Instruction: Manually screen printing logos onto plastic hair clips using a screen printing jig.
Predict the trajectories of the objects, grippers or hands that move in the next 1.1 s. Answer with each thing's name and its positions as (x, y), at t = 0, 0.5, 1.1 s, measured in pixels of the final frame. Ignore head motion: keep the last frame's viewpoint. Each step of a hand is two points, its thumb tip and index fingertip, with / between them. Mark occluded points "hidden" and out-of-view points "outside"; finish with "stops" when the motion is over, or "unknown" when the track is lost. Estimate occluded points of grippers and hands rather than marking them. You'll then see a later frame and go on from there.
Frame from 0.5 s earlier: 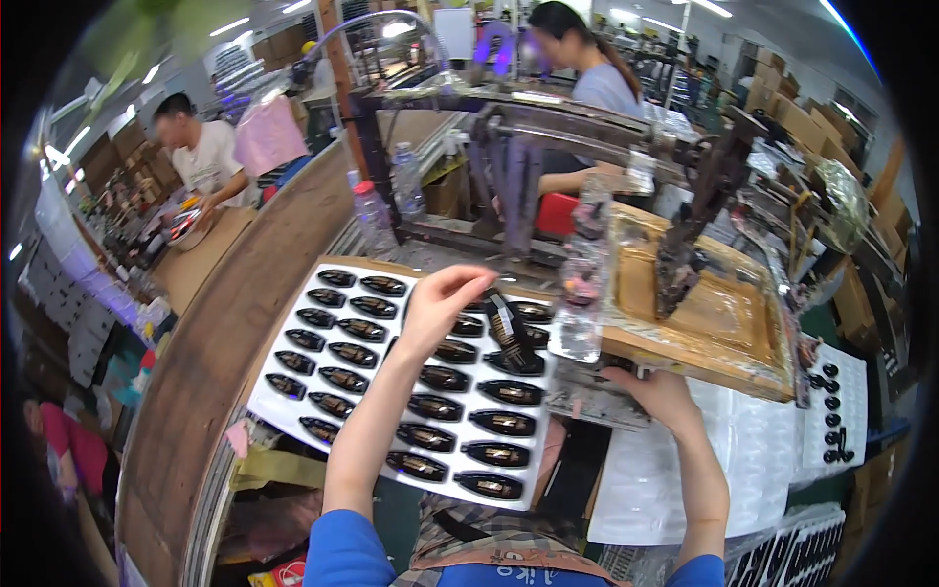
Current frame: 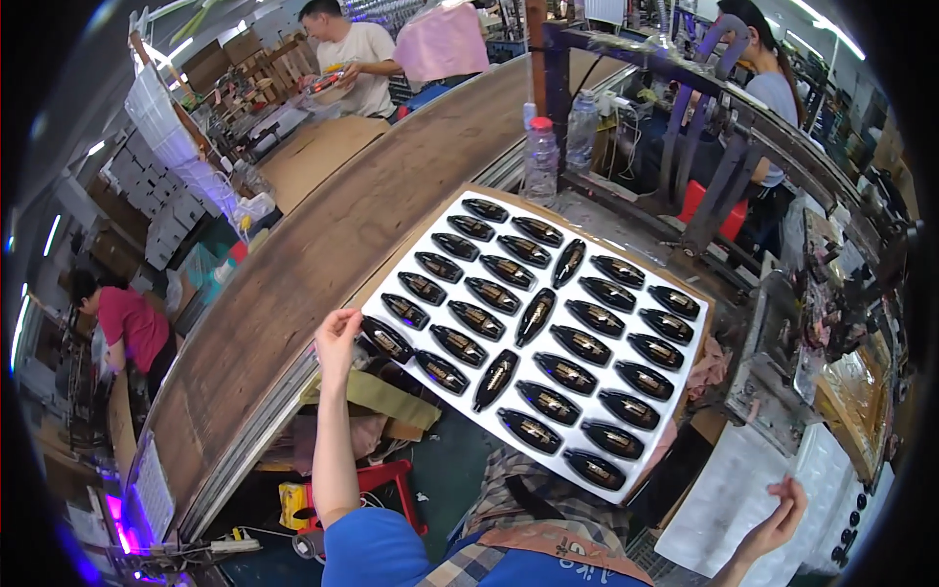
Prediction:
right hand: (786, 503)/(794, 481) (658, 516)/(651, 507) (636, 504)/(634, 495)

